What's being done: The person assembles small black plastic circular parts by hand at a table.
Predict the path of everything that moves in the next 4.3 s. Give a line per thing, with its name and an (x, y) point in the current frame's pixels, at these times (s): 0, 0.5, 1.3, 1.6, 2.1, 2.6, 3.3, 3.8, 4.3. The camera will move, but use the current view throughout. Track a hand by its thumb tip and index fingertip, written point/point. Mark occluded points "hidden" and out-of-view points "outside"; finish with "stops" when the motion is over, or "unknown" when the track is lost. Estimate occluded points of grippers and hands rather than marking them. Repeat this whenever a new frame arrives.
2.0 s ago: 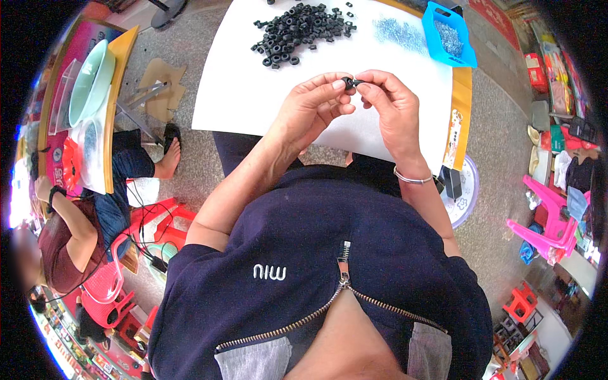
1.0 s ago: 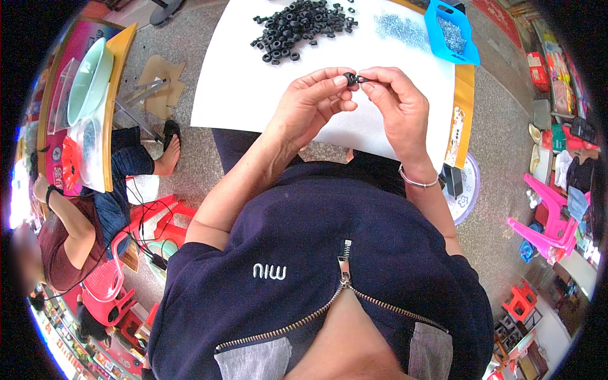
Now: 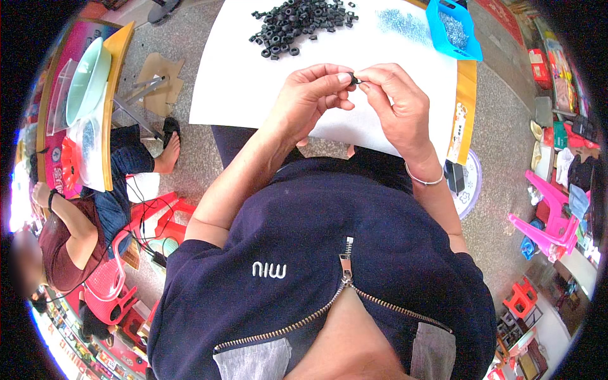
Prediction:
left hand: (343, 75)/(351, 74) (343, 74)/(352, 74) (344, 79)/(349, 80) (346, 84)/(350, 81) (349, 88)/(355, 84) (356, 86)/(365, 78) (316, 64)/(333, 70) (316, 62)/(330, 63) (314, 63)/(330, 65)
right hand: (367, 85)/(362, 75) (375, 81)/(370, 73) (366, 88)/(361, 80) (360, 92)/(355, 83) (354, 98)/(353, 86) (365, 72)/(347, 70) outside (334, 27)/(331, 17) (315, 28)/(308, 20)

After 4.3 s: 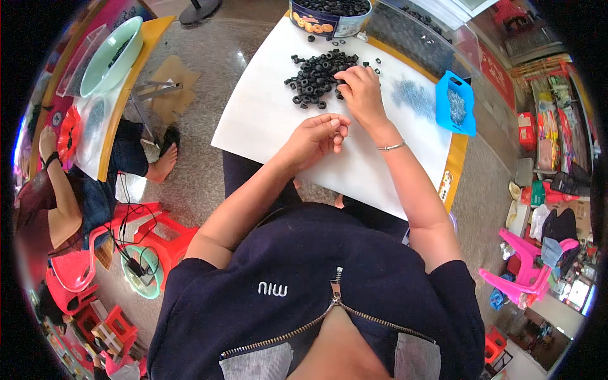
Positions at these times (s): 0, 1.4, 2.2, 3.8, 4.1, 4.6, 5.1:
black plastic ring: hidden (353, 132) (351, 130) (350, 130) (352, 130) (354, 131) (341, 124)
tiny metal spring: hidden hidden hidden (376, 136) (360, 132) hidden hidden
left hand: (337, 120)/(348, 123) (349, 132)/(352, 128) (346, 129)/(350, 124) (345, 128)/(353, 125) (345, 128)/(354, 124) (347, 129)/(355, 126) (333, 123)/(344, 120)
right hand: (341, 86)/(338, 76) (403, 123)/(414, 114) (390, 126)/(400, 113) (386, 136)/(383, 129) (364, 135)/(363, 130) (358, 138)/(358, 133) (353, 96)/(352, 91)

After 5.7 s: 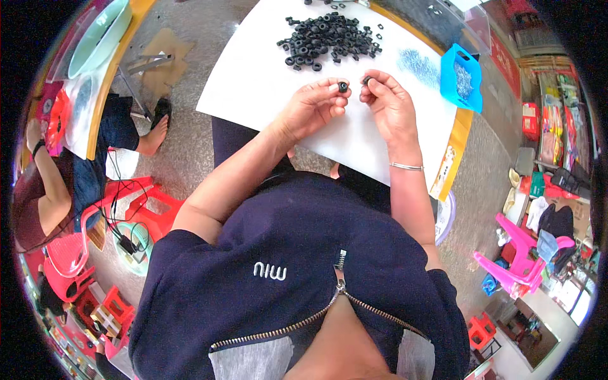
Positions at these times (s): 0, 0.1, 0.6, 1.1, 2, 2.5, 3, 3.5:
small black plastic insert: (366, 81) (364, 85) (357, 88) (354, 91) hidden hidden hidden hidden
left hand: (334, 85)/(347, 84) (335, 85)/(347, 84) (338, 87)/(350, 87) (343, 90)/(354, 90) (355, 101)/(360, 101) (360, 107)/(369, 109) (365, 96)/(372, 109) (340, 82)/(359, 94)
right hand: (371, 81)/(366, 73) (372, 87)/(366, 79) (360, 93)/(359, 84) (360, 96)/(361, 89) (359, 108)/(360, 102) (369, 91)/(353, 92) (366, 98)/(353, 99) (433, 10)/(430, 2)

